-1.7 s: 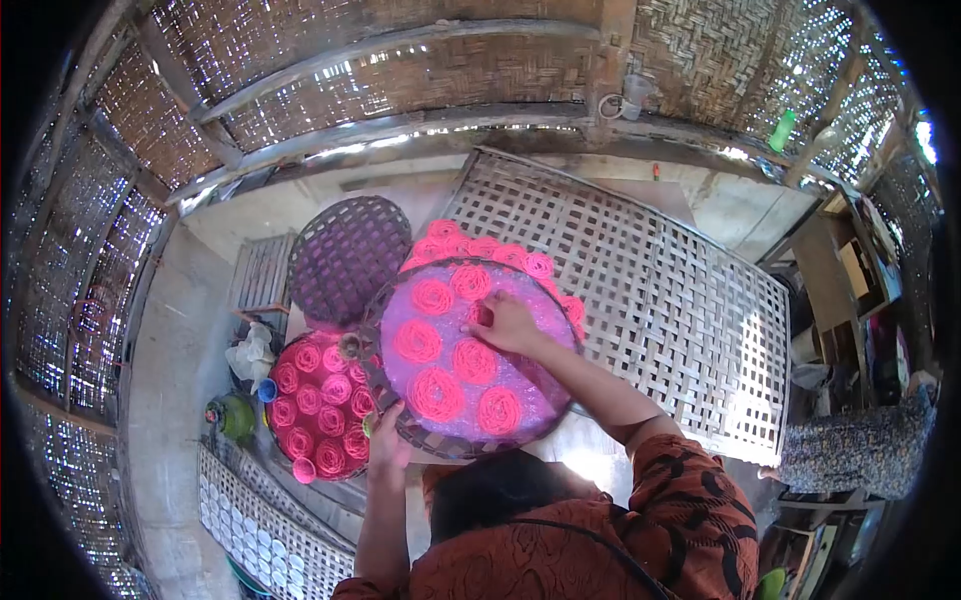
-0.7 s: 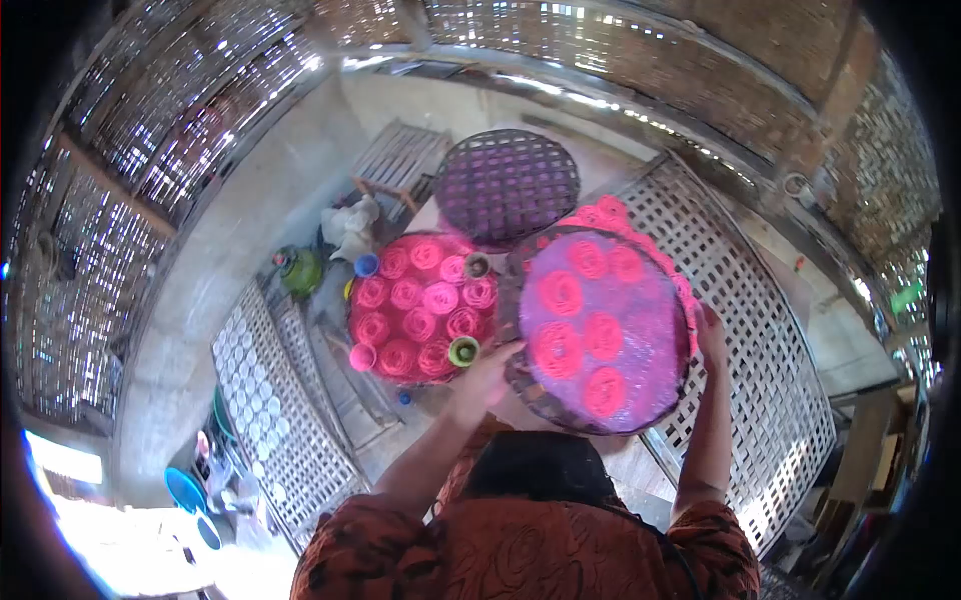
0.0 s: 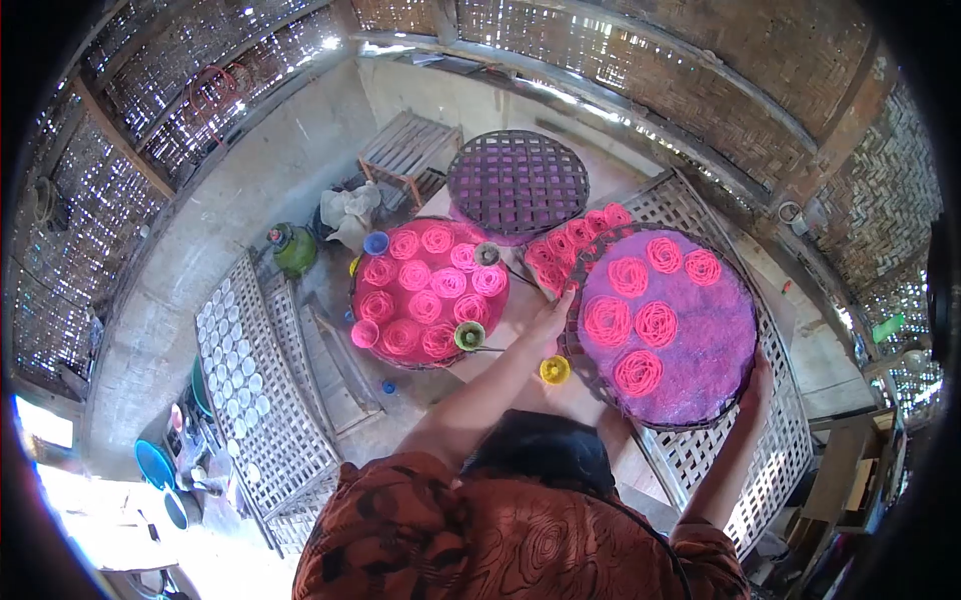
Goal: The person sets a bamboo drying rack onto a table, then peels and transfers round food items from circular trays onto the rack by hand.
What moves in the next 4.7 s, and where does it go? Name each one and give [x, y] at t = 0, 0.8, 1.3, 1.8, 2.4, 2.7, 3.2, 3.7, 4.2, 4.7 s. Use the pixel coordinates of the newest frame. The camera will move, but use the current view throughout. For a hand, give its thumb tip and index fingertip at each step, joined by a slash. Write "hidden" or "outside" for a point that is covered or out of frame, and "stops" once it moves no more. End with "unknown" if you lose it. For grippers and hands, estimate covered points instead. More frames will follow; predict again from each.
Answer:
round woven tray with purple mesh liner: [664, 327] [447, 288] [424, 295] stops
pink rosette cracker: hidden hidden hidden hidden hidden hidden [684, 315] [709, 339] [560, 308] [460, 280]
pink rosette cracker: hidden hidden hidden hidden hidden hidden hidden [652, 307] [461, 279] [449, 280]
left hand: [568, 290]/[577, 304] [344, 296]/[348, 285] [332, 312]/[331, 295] [337, 308]/[335, 295] [340, 296]/[336, 277] [353, 290]/[351, 275] [663, 289]/[668, 282] [687, 289]/[687, 283] [500, 258]/[495, 253] [325, 322]/[326, 321]
right hand: [760, 347]/[747, 338] [543, 284]/[529, 286] [482, 288]/[491, 283] [377, 358]/[377, 330] [534, 304]/[541, 302] [614, 338]/[619, 338] [692, 314]/[698, 297] [716, 328]/[718, 324] [579, 299]/[576, 289] [529, 326]/[529, 323]

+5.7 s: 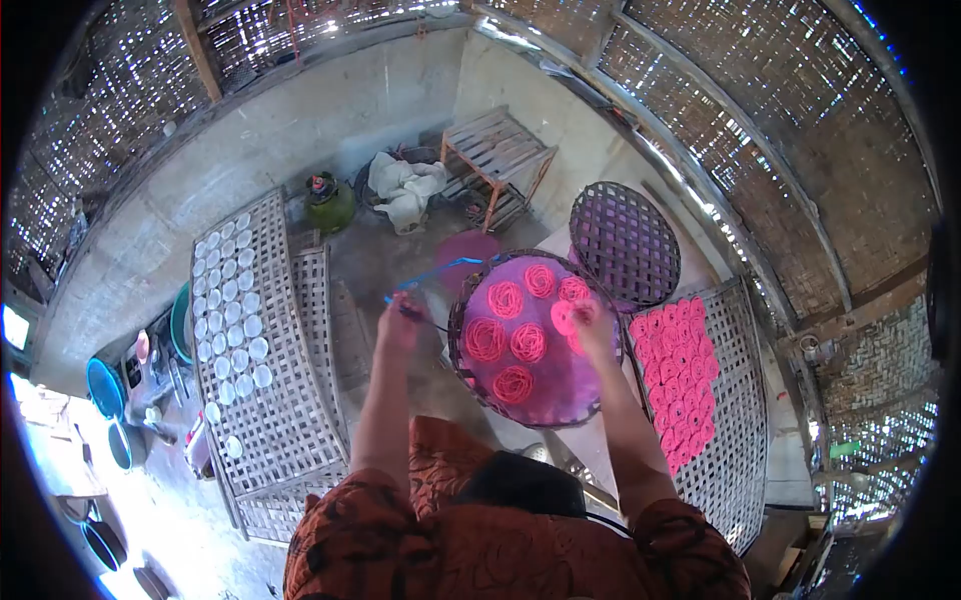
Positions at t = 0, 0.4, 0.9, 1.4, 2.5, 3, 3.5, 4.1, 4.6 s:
round woven tray with purple mesh liner: [538, 339] [538, 339] [540, 341] [541, 341] [433, 495] outside outside outside hidden
pink rosette cracker: [568, 316] [585, 338] [588, 340] [588, 340] hidden hidden hidden hidden hidden
left hand: [396, 292]/[404, 294] [373, 243]/[385, 236] [418, 244]/[430, 242] [426, 280]/[438, 274] [314, 578]/[296, 548] outside unknown
right hand: [570, 314]/[575, 307] [605, 351]/[608, 344] [632, 405]/[633, 410] [632, 399]/[630, 399] [499, 398]/[442, 397] [174, 542]/[185, 536] unknown

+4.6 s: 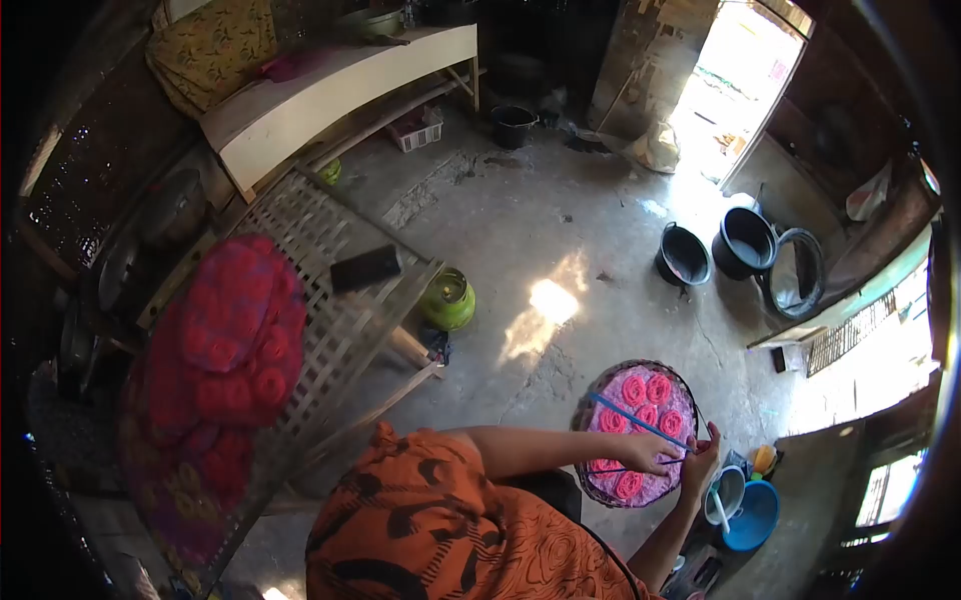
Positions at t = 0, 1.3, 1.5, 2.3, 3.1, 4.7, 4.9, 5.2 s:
round woven tray with purple mesh liner: [638, 433] [535, 107] [481, 76] [278, 75] [245, 91] hidden hidden hidden
black smartphone: [365, 268] [365, 268] [365, 268] [365, 268] [365, 268] [537, 560] outside outside
left hand: [664, 472]/[679, 450] [442, 187]/[442, 192] [422, 224]/[422, 231] [403, 235]/[407, 242] [443, 179]/[446, 185] [671, 368]/[669, 370] [704, 379]/[701, 376] [743, 436]/[738, 432]
right hand: [691, 441]/[711, 424] [554, 110]/[554, 102] [486, 70]/[485, 62] [263, 29]/[262, 23] [234, 80]/[226, 74] [571, 514]/[558, 568] [656, 577]/outside outside

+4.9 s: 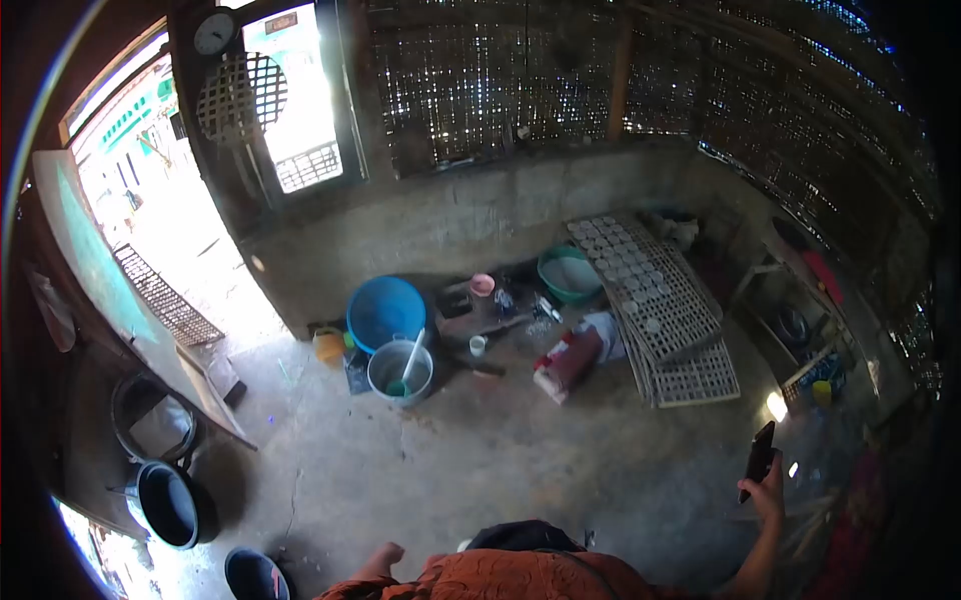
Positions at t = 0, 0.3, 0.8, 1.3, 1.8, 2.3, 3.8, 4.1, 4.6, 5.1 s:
black smartphone: [758, 457] [704, 334] [587, 191] [550, 150] [526, 153] hidden hidden hidden hidden hidden
left hand: [402, 551]/[401, 554] [393, 452]/[392, 458] [410, 382]/[407, 388] [425, 294]/[422, 297] [464, 307]/[465, 312] [532, 318]/[533, 326] [636, 424]/[635, 421] [704, 485]/[702, 487] [730, 437]/[725, 434] [767, 480]/[765, 479]
right hand: [744, 484]/[765, 452] [692, 343]/[706, 320] [586, 195]/[592, 176] [555, 151]/[555, 140] [533, 154]/[527, 140] [507, 165]/[506, 161] [465, 553]/[460, 551] outside unknown

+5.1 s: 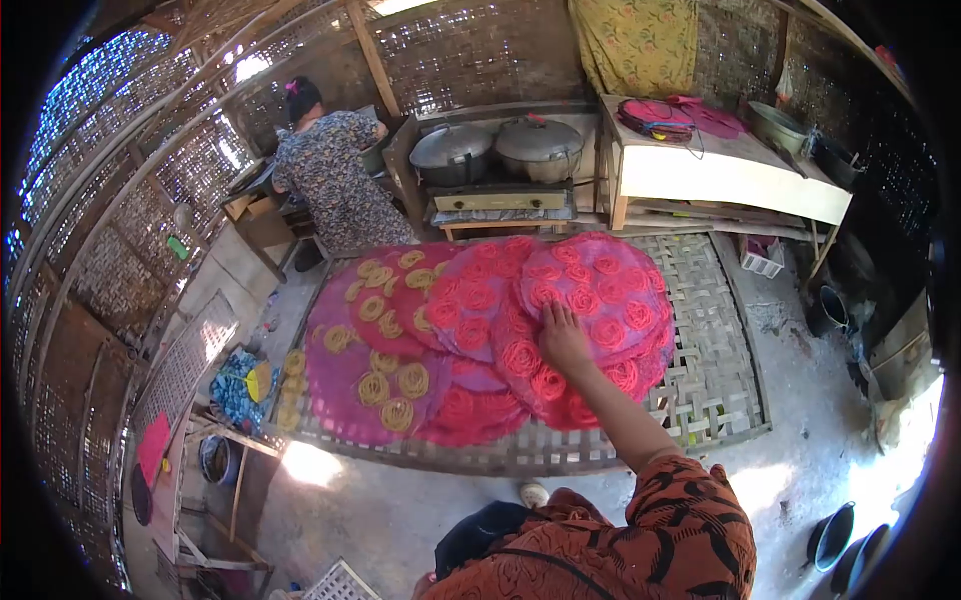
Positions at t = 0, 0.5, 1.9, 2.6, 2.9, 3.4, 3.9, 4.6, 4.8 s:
round pink mesh sheet of rosette crackers: [592, 292] [615, 254] [592, 346] [503, 338] [316, 450] [213, 516] [177, 443] [157, 512] [163, 519]
left hand: [441, 574]/[436, 569] [431, 549]/[429, 550] [534, 325]/[531, 328] [366, 366]/[373, 358] [243, 491]/[244, 482] [180, 551]/[177, 547] [147, 468]/[148, 465] [136, 528]/[135, 526] [147, 536]/[148, 536]
right hand: [546, 331]/[549, 302] [622, 213]/[619, 216] [655, 353]/[661, 359] [596, 315]/[594, 299] [313, 398]/[320, 405] [180, 468]/[183, 469] [152, 405]/[154, 406] [132, 473]/[134, 473] [147, 485]/[149, 484]

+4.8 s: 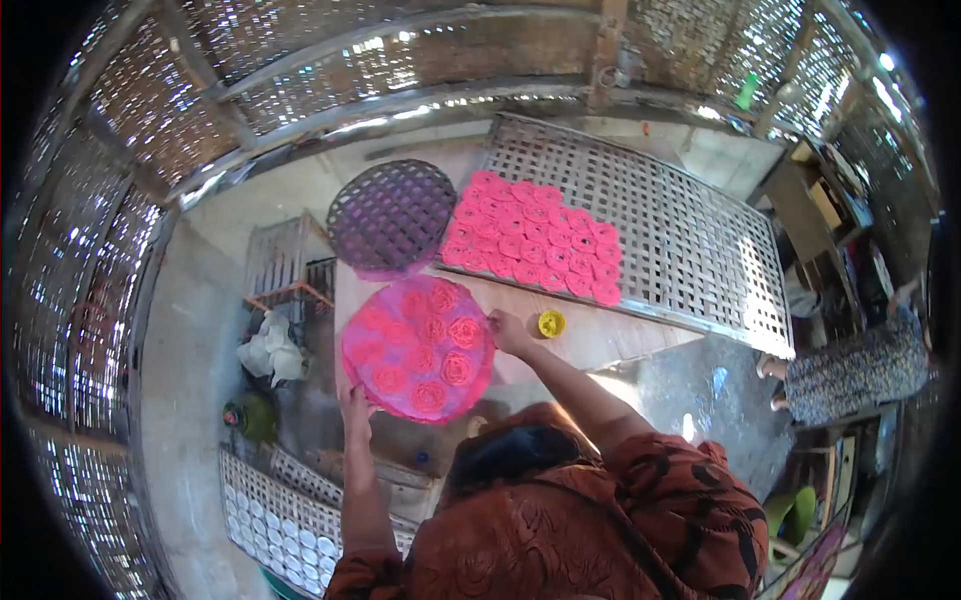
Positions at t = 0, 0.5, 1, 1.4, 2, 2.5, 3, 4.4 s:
pink rosette cracker: hidden hidden hidden hidden [431, 343] [431, 343] [430, 325] [681, 217]
pink rosette cracker: hidden hidden hidden hidden hidden [406, 385] [407, 376] [624, 257]
left hand: [360, 384]/[359, 375] [365, 377]/[357, 368] [353, 355]/[348, 347] [348, 365]/[345, 357] [344, 386]/[344, 381] [360, 384]/[355, 376] [423, 373]/[420, 363] [630, 274]/[635, 256]
right hand: [486, 322]/[491, 322] [593, 334]/[594, 323] [586, 357]/[589, 343] [584, 356]/[586, 344] [556, 323]/[565, 319] [516, 312]/[519, 298] [470, 354]/[462, 335] [647, 252]/[642, 238]

